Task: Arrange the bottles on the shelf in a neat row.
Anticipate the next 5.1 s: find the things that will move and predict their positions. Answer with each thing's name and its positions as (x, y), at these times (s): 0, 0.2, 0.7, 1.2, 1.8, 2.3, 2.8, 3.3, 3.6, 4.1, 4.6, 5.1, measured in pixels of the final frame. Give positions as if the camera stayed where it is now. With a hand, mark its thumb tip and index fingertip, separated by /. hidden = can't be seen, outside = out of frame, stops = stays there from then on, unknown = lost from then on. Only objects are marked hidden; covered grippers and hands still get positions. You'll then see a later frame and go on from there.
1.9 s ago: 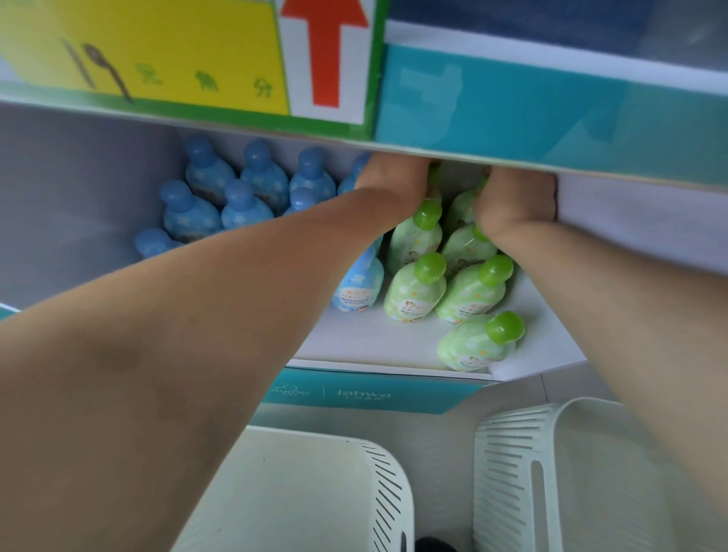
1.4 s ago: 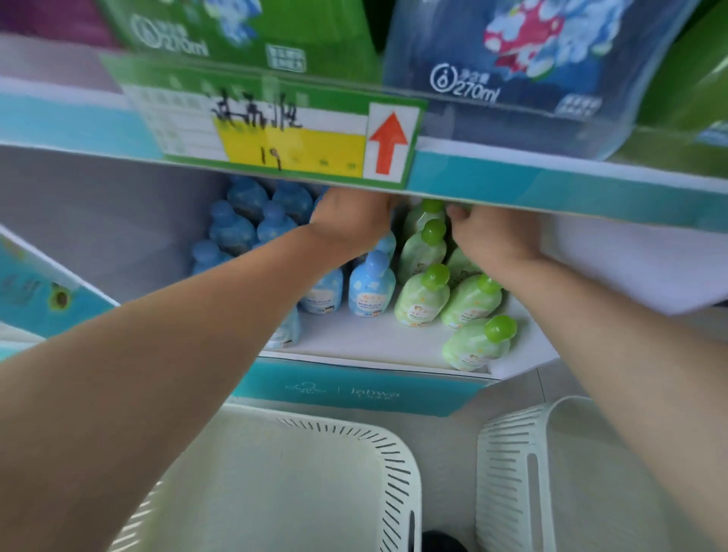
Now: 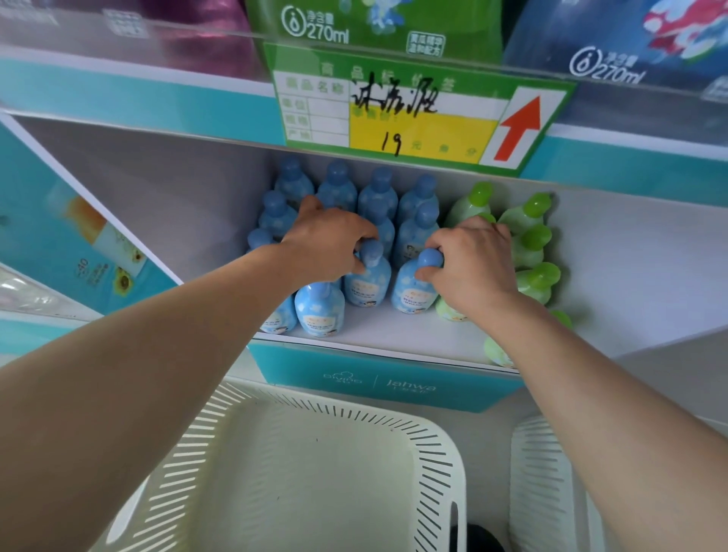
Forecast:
small blue bottle: (279, 316) (279, 316) (279, 316) (279, 316) (279, 316) (279, 316) (279, 316) (279, 316) (279, 316) (267, 310) (269, 308) (268, 303)
left hand: (366, 257)/(371, 240) (366, 258)/(367, 241) (355, 200)/(380, 178) (374, 220)/(375, 203) (369, 217)/(380, 205) (372, 179)/(378, 174) (382, 187)/(381, 187) (374, 176)/(377, 179) (320, 188)/(326, 199) (262, 272)/(262, 272) (260, 268)/(264, 271) (262, 228)/(271, 225)
right hand: (416, 263)/(428, 245) (414, 263)/(428, 244) (427, 209)/(439, 197) (428, 212)/(433, 202) (419, 219)/(432, 204) (422, 181)/(429, 174) (431, 182)/(435, 174) (421, 183)/(432, 170) (357, 217)/(366, 201) (309, 292)/(311, 265) (311, 296)/(313, 273) (319, 243)/(324, 232)

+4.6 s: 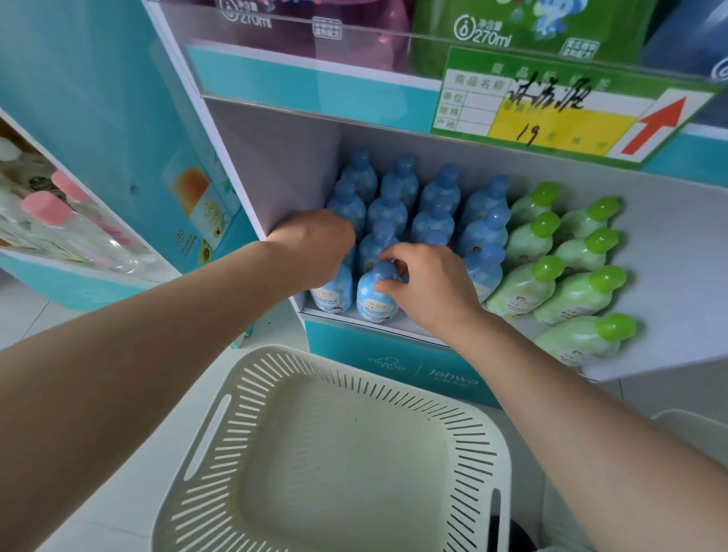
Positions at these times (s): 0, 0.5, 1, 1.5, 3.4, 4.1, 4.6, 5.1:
left hand: (330, 250)/(331, 253) (336, 213)/(341, 211) (338, 207)/(349, 205) (344, 166)/(347, 163) unknown
right hand: (377, 279)/(379, 258) (388, 231)/(391, 221) (380, 236)/(387, 230) (395, 199)/(398, 210) unknown

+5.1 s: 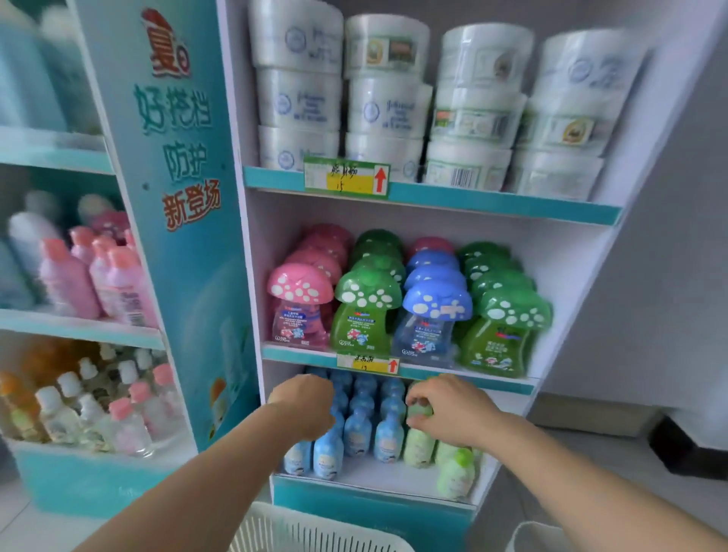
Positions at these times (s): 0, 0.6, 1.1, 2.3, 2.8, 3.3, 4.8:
left hand: (328, 409)/(321, 404) (428, 309)/(435, 284) (426, 303)/(431, 284) (441, 257)/(442, 253) (436, 277)/(439, 260) (432, 247)/(432, 242) (424, 238)/(424, 233)
right hand: (404, 415)/(403, 400) (498, 311)/(493, 285) (514, 326)/(502, 289) (505, 269)/(491, 258) (488, 284)/(486, 265) (481, 259)/(489, 255) (478, 233)/(480, 230)

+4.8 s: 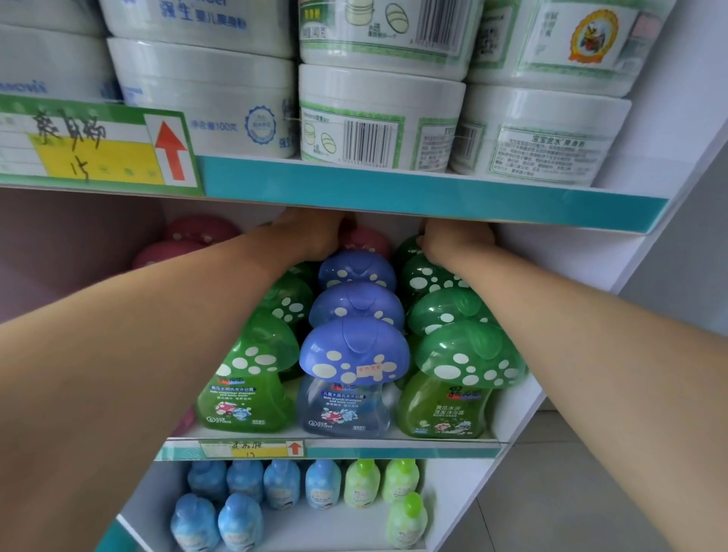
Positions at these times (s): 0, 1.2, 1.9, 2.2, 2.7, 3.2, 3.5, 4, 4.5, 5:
pink mushroom-shaped bottle: (34, 401) (34, 401) (90, 400) (113, 388) (128, 372) stops
green mushroom-shaped bottle: (250, 378) (250, 378) (226, 382) (229, 377) (243, 373) stops
left hand: (346, 230)/(347, 222) (158, 281)/(191, 262) (136, 371)/(170, 317) (139, 361)/(159, 304) (152, 282)/(177, 256) (125, 273)/(174, 258) (128, 275)/(174, 258) (163, 243)/(188, 223) (174, 252)/(200, 228) (180, 249)/(194, 225)
right hand: (421, 219)/(425, 213) (242, 316)/(263, 270) (234, 373)/(225, 295) (235, 368)/(226, 293) (263, 296)/(259, 259) (228, 300)/(265, 265) (235, 305)/(262, 269) (271, 260)/(275, 238) (260, 268)/(280, 239) (262, 269)/(278, 239)

